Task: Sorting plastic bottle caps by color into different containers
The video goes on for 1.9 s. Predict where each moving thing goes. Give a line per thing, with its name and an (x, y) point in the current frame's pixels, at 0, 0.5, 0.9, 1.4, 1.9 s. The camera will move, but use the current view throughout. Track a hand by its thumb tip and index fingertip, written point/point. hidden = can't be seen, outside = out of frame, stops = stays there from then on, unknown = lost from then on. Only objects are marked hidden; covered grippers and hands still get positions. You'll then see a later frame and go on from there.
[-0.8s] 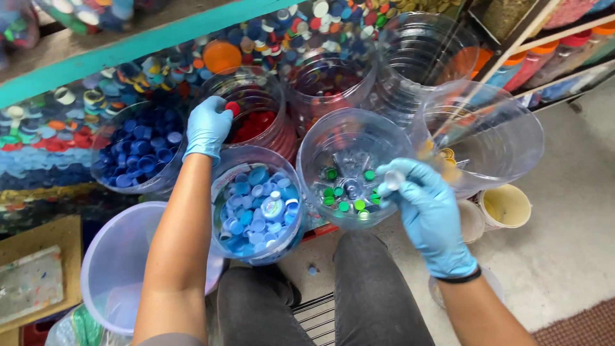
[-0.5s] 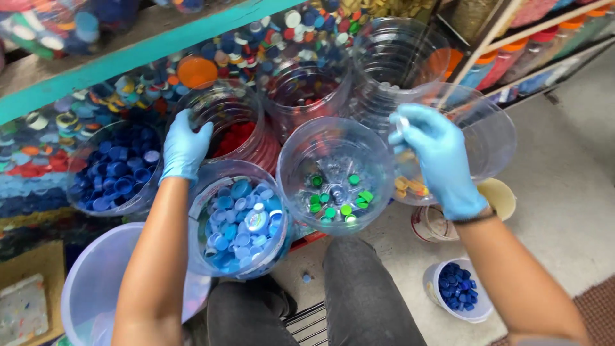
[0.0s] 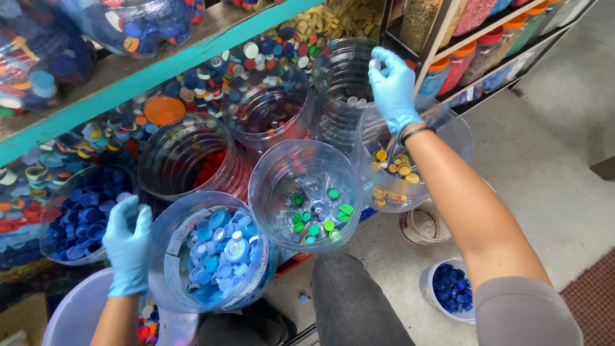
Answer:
left hand: (145, 209)/(136, 197) (132, 317)/(128, 308) (161, 332)/(150, 319) (176, 305)/(174, 291) (182, 296)/(178, 291)
right hand: (374, 62)/(374, 51) (344, 91)/(342, 80) (284, 250)/(267, 240) (255, 333)/(245, 317) (257, 338)/(246, 325)

